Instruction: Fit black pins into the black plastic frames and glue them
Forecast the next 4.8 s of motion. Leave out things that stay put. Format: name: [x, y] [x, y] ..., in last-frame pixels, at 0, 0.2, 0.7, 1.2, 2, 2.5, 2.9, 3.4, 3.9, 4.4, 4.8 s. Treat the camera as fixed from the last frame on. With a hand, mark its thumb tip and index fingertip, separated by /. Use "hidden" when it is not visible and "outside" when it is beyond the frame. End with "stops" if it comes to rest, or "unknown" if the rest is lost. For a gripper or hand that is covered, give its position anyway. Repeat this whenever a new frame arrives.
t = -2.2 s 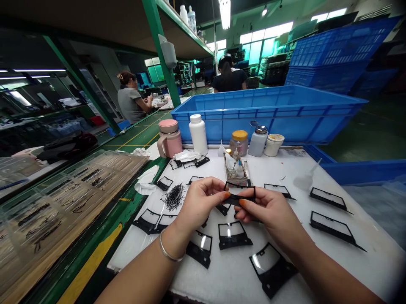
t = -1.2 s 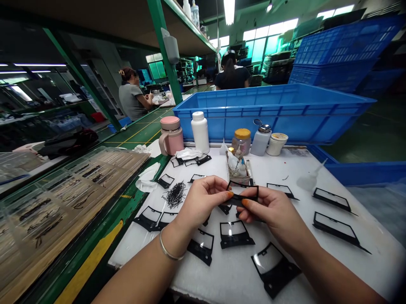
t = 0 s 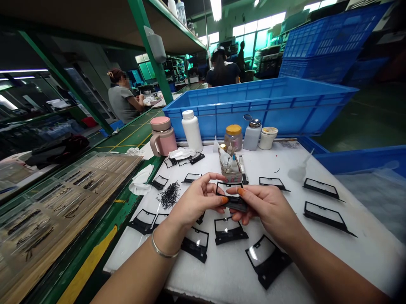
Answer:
black plastic frame with clear window: [232, 196] [231, 196] [232, 193] [231, 193] [232, 191] [143, 183] [175, 172] stops
black plastic frame with clear window: [159, 182] [159, 182] [159, 182] [159, 182] [159, 182] [159, 182] [159, 182] [159, 183] [160, 178] [259, 165] [316, 142]
left hand: [229, 200]/[227, 181] [229, 200]/[227, 181] [227, 194]/[224, 179] [224, 190]/[221, 176] [222, 192]/[219, 172] [137, 180]/[138, 173] [172, 167]/[171, 168] [160, 181]/[158, 177] [162, 175]/[159, 174] [242, 162]/[236, 146] [280, 220]/[291, 229]
right hand: [235, 186]/[222, 190] [235, 188]/[222, 190] [238, 185]/[226, 190] [230, 193]/[225, 192] [232, 195]/[231, 191] [244, 188]/[241, 184] [245, 185]/[242, 182] [244, 186]/[241, 183] [242, 186]/[238, 185] [272, 166]/[267, 176] [332, 150]/[325, 156]

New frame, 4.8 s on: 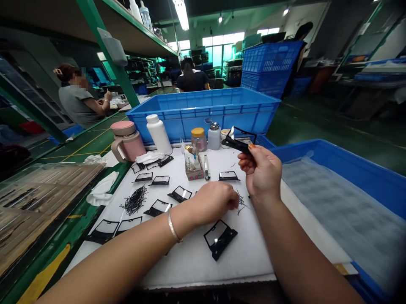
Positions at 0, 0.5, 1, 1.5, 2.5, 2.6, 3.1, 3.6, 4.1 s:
black plastic frame with clear window: [240, 140] [234, 143] [226, 146] [221, 149] [181, 182] stops
thin black pin: hidden hidden hidden [223, 190] [185, 183] [186, 184] hidden hidden hidden
left hand: [229, 204]/[236, 209] [232, 206]/[233, 210] [230, 208]/[234, 210] [216, 191]/[227, 189] [187, 184]/[189, 180] stops
right hand: [250, 145]/[248, 150] [243, 148]/[242, 152] [236, 151]/[235, 155] [231, 151]/[229, 156] [192, 180]/[186, 183] [191, 181]/[186, 184] [190, 182]/[185, 184] [190, 182]/[184, 185] [187, 183]/[183, 185]

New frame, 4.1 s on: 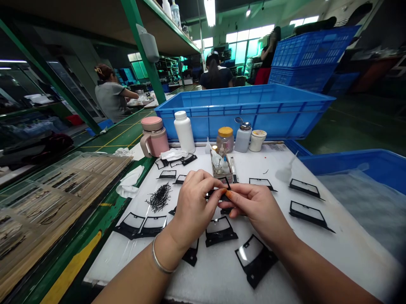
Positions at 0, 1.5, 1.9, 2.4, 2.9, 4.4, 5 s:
black plastic frame with clear window: [221, 188] [217, 188] [217, 189] [218, 190] [219, 190] [229, 177] [228, 183]
left hand: [221, 187]/[224, 188] [224, 188]/[220, 181] [225, 188]/[221, 181] [226, 189]/[221, 183] [225, 188]/[222, 181] [136, 168]/[135, 163] [162, 201]/[168, 202]
right hand: [224, 190]/[217, 190] [228, 189]/[220, 187] [228, 189]/[220, 188] [226, 190]/[218, 192] [228, 186]/[220, 193] [241, 179]/[234, 179] [236, 187]/[233, 181]

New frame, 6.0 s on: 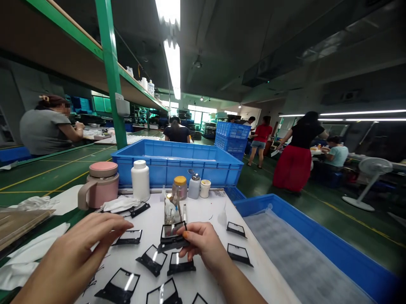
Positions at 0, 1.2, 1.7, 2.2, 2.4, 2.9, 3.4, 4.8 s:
black plastic frame with clear window: [173, 236] [153, 243] [146, 231] [157, 236] [157, 238] [155, 241] [154, 243] hidden
thin black pin: hidden hidden [129, 229] [143, 245] [146, 247] [150, 246] [149, 246] hidden
left hand: [121, 232]/[129, 227] [148, 248]/[149, 251] [126, 230]/[129, 230] [143, 245]/[144, 247] stops
right hand: [181, 232]/[177, 235] [156, 243]/[156, 244] [143, 233]/[150, 231] [160, 235]/[158, 237] [159, 236]/[157, 238] [156, 239]/[154, 242] [155, 240]/[153, 243] unknown

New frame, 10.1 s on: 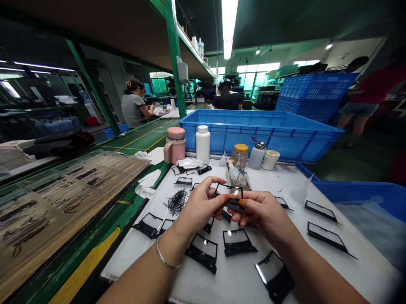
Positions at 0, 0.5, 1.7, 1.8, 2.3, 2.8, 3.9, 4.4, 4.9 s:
black plastic frame with clear window: [230, 198] [231, 197] [233, 196] [233, 197] [204, 174] [159, 185] [240, 191] [250, 195] [225, 178]
left hand: [232, 194]/[226, 184] [229, 191]/[227, 184] [225, 190]/[228, 180] [225, 190]/[228, 181] [198, 172]/[197, 160] [156, 184]/[159, 178] [229, 183]/[237, 172] [245, 200]/[252, 194] [226, 180]/[226, 175]
right hand: [235, 200]/[227, 200] [239, 192]/[228, 197] [239, 196]/[235, 183] [239, 196]/[235, 185] [243, 190]/[241, 180] [245, 188]/[241, 185] [250, 187]/[248, 187] [253, 189]/[251, 180] [247, 183]/[245, 178]

